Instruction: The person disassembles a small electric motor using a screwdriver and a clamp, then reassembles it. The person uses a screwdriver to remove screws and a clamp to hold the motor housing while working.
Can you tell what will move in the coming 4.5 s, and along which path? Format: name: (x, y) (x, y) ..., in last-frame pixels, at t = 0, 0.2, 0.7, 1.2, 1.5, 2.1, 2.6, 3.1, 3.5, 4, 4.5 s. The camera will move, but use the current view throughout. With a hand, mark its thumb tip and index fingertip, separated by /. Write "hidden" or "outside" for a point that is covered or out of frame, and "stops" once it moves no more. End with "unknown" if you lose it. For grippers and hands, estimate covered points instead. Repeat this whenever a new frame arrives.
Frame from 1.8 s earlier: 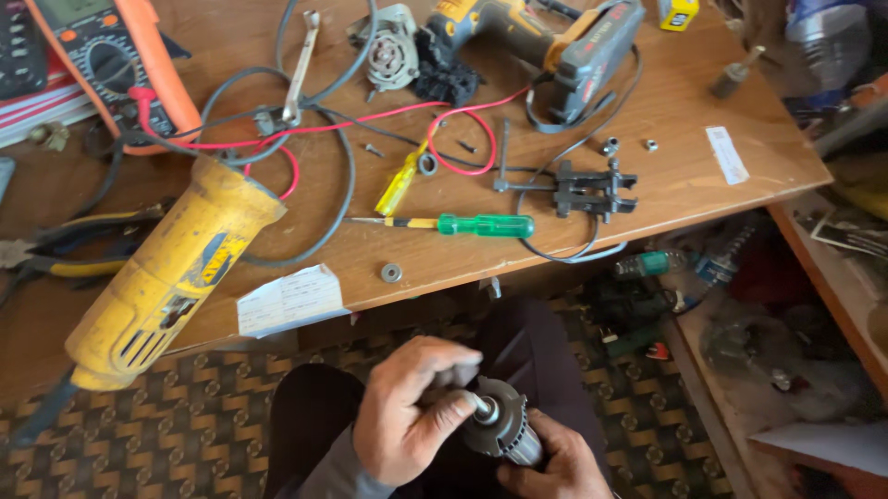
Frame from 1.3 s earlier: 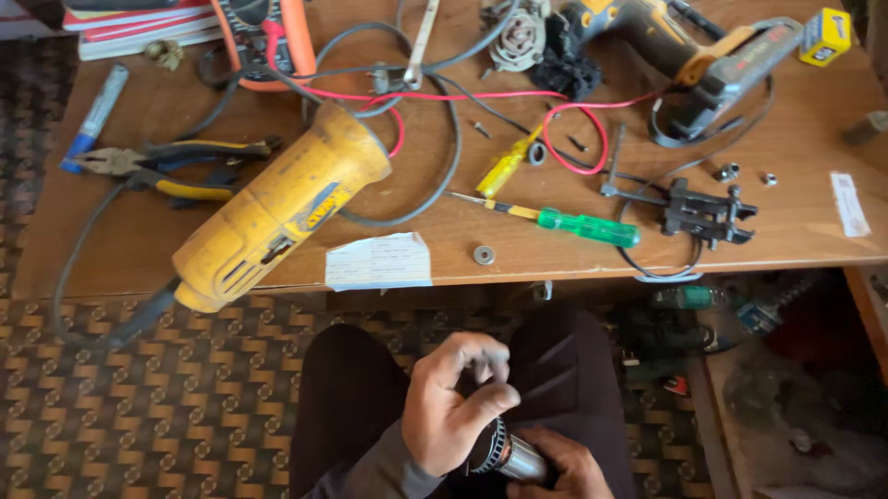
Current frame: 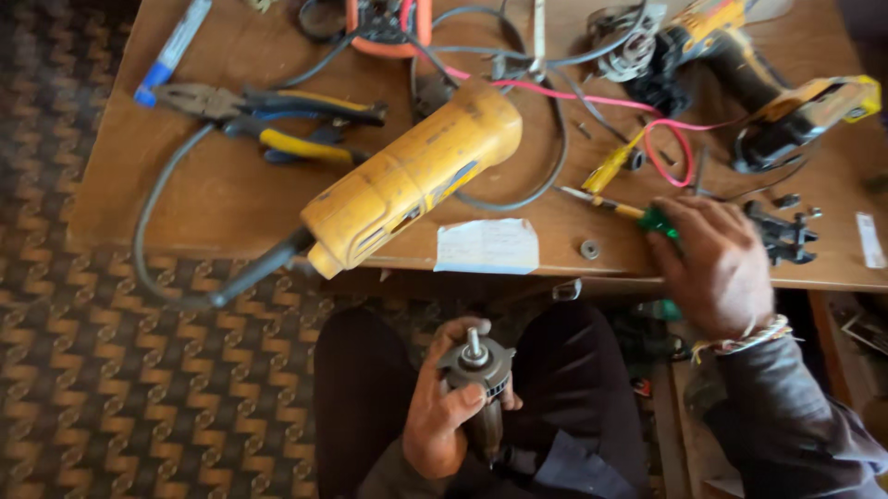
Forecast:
motor armature with fan and bearing: (479, 381) (471, 366) (457, 350) (457, 352) (465, 357) (460, 351) (467, 351) (460, 337) (465, 314) (469, 320) (471, 324)
green-handled screwdriver: (644, 216) (682, 208) (565, 392) (559, 394) (571, 410) (561, 396) (560, 399) (548, 393) (586, 384) (545, 396) (533, 398)
left hand: (477, 390)/(482, 320) (472, 385)/(475, 310) (432, 331)/(461, 311) (448, 331)/(467, 320) (457, 338)/(472, 326) (449, 327)/(469, 315) (457, 324)/(475, 314) (457, 316)/(465, 300) (486, 335)/(454, 277) (492, 339)/(460, 276) (478, 332)/(464, 286)
right hand: (651, 232)/(658, 204) (692, 237)/(699, 217) (620, 429)/(586, 384) (598, 447)/(574, 386) (586, 439)/(566, 390) (580, 423)/(570, 382) (576, 433)/(565, 382) (563, 428)/(559, 381) (602, 425)/(587, 364) (563, 426)/(546, 376) (539, 415)/(535, 371)

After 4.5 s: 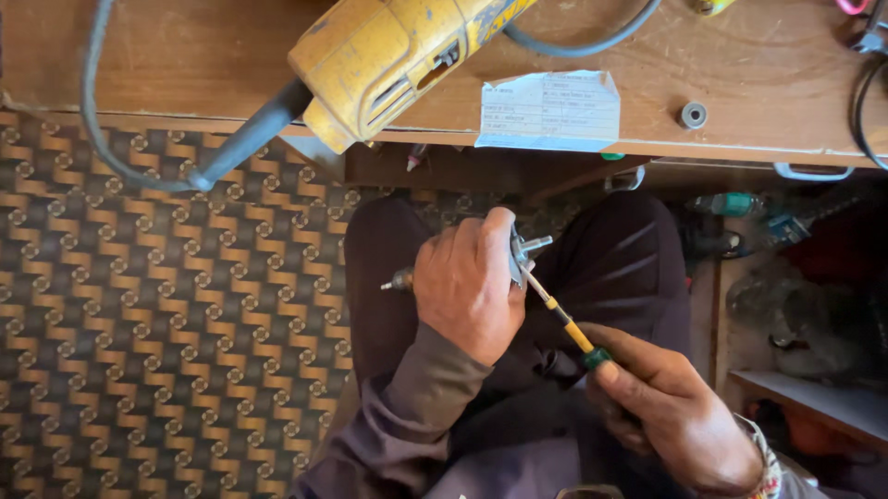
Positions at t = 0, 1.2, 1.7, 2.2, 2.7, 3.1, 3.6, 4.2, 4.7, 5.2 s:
motor armature with fan and bearing: (513, 258) (500, 258) (507, 260) (525, 251) (525, 286) (496, 264) (506, 270) (561, 331) (540, 322) (534, 321)
green-handled screwdriver: (583, 342) (578, 344) (596, 341) (593, 341) (544, 401) (544, 386) (534, 389) (567, 464) (549, 453) (543, 441)
yellow tester screwdriver: (713, 6) (713, 6) (713, 6) (713, 6) (713, 6) (713, 6) (713, 6) (713, 6) (699, 127) (685, 249)
left hand: (520, 267)/(507, 211) (518, 267)/(490, 212) (528, 277)/(501, 218) (568, 308)/(525, 208) (547, 318)/(538, 239) (552, 296)/(505, 216) (547, 292)/(521, 223) (603, 357)/(584, 295) (579, 341)/(555, 283) (576, 336)/(555, 279)
right hand: (589, 361)/(585, 312) (585, 376)/(584, 320) (602, 374)/(592, 328) (595, 375)/(591, 324) (530, 442)/(537, 342) (523, 420)/(527, 331) (509, 422)/(520, 333) (749, 199)/(759, 161) (782, 39)/outside (769, 262)/(742, 231)

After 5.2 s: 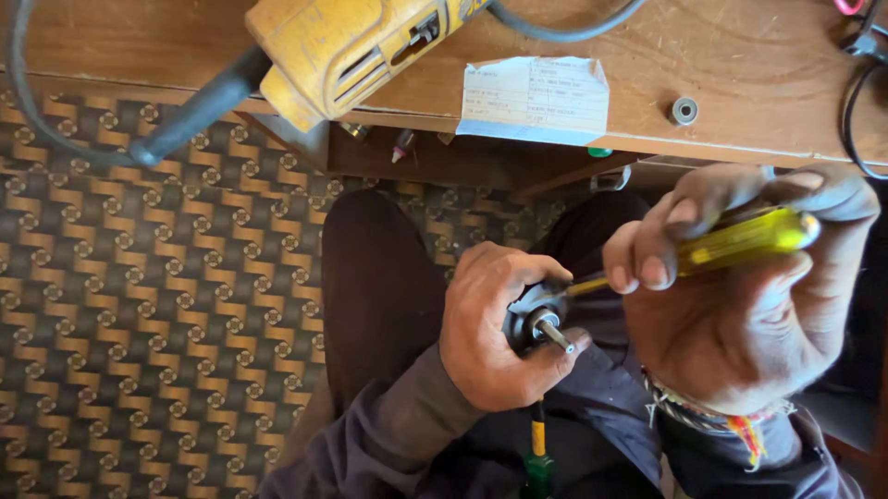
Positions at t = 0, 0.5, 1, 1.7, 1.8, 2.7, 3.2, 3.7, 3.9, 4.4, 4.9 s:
yellow tester screwdriver: (708, 251) (700, 270) (649, 230) (582, 246) (599, 262) (572, 221) (559, 216) (624, 217) (604, 219) (579, 215) (763, 192)
left hand: (578, 338)/(561, 276) (568, 360)/(567, 290) (572, 369)/(565, 297) (566, 324)/(543, 279) (565, 327)/(544, 279) (585, 334)/(549, 288) (595, 343)/(548, 280) (601, 347)/(551, 283) (603, 352)/(556, 285) (608, 352)/(557, 287) (577, 331)/(544, 268)
right hand: (800, 270)/(770, 236) (776, 299)/(753, 253) (735, 215)/(688, 209) (663, 117)/(627, 142) (691, 139)/(639, 150) (596, 95)/(566, 126) (580, 101)/(552, 135) (739, 124)/(653, 155) (708, 112)/(629, 144) (618, 104)/(581, 144) (781, 149)/(722, 152)

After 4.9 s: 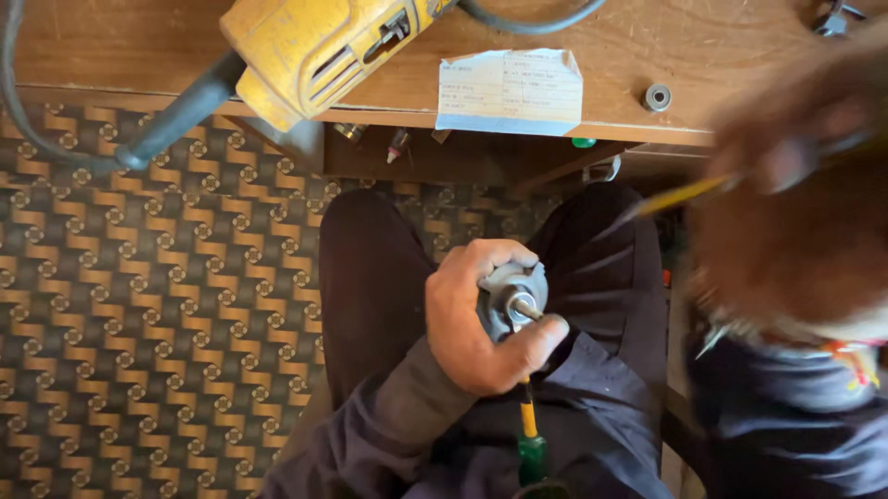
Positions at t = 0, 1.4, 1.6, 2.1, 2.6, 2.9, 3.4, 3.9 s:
motor armature with fan and bearing: (513, 299) (554, 314) (572, 343) (608, 364) (613, 358) (607, 354) (604, 365) (610, 376)
green-handled screwdriver: (529, 428) hidden outside outside hidden hidden hidden hidden
yellow tester screwdriver: (735, 177) outside outside outside hidden hidden hidden hidden
black bearing puller clamp: (835, 19) (835, 19) outside outside outside outside (764, 261) (713, 284)
left hand: (563, 321)/(528, 260) (532, 276)/(545, 241) (555, 299)/(574, 288) (613, 337)/(627, 314) (610, 326)/(629, 308) (602, 326)/(624, 303) (607, 333)/(624, 307) (610, 334)/(634, 313)
right hand: (749, 134)/(694, 139) (795, 49)/outside (832, 44)/outside outside outside/(884, 138) (879, 242)/(818, 211) (744, 288)/(723, 242) (701, 296)/(682, 251)

